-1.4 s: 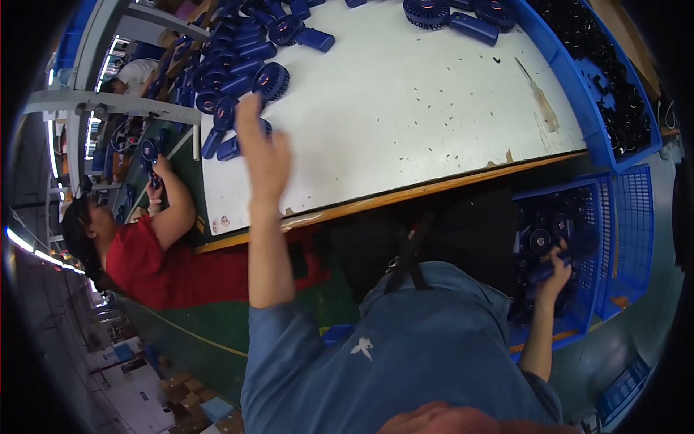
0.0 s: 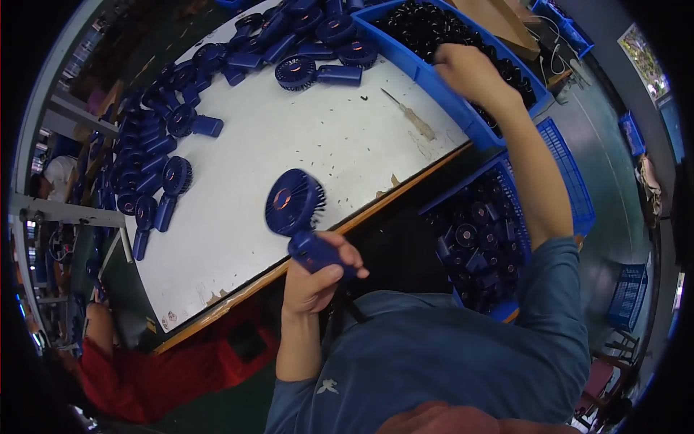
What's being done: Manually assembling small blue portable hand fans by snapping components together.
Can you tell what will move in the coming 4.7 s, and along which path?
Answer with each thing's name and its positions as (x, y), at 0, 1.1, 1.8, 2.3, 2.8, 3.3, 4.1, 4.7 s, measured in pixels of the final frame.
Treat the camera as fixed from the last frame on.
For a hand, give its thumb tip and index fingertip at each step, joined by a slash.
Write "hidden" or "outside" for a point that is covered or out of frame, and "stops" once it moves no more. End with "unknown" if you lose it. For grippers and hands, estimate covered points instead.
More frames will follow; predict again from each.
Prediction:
blue hand fan: (304, 222) (306, 243) (499, 214) (493, 242) hidden hidden hidden hidden
blue hand fan: (144, 222) (144, 222) (144, 222) (145, 227) (296, 248) (292, 226) (285, 223) (309, 238)
small black plastic clip: hidden hidden hidden hidden hidden hidden (349, 220) (312, 233)
left hand: (339, 272)/(340, 241) (316, 267)/(346, 248) (163, 218)/(143, 196) (159, 244)/(143, 243) (272, 250)/(302, 229) (339, 256)/(340, 214) (345, 231)/(335, 215) (319, 249)/(354, 237)
right hand: (445, 68)/(442, 60) (328, 250)/(305, 232) (487, 229)/(489, 215) (492, 250)/(493, 246) (328, 291)/(333, 260) (447, 78)/(442, 73) (353, 217)/(352, 205) (334, 239)/(316, 222)

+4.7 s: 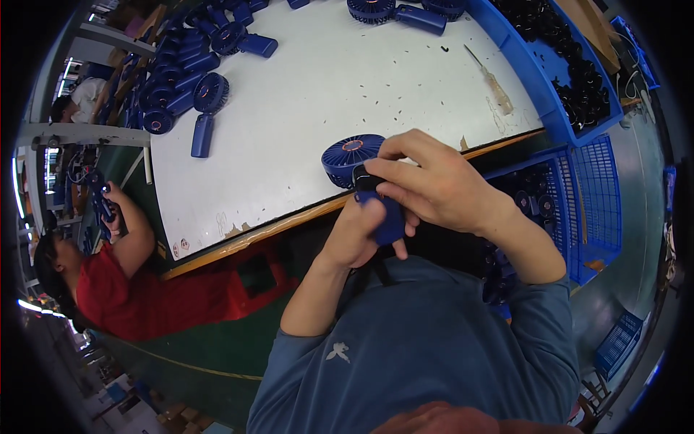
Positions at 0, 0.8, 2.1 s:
blue hand fan: (367, 184) (545, 218) hidden
blue hand fan: (208, 107) (200, 105) (346, 153)
left hand: (371, 199)/(409, 193) (217, 109)/(181, 105) (383, 204)/(381, 174)
right hand: (389, 190)/(374, 167) (529, 224)/(530, 217) (557, 56)/(560, 57)

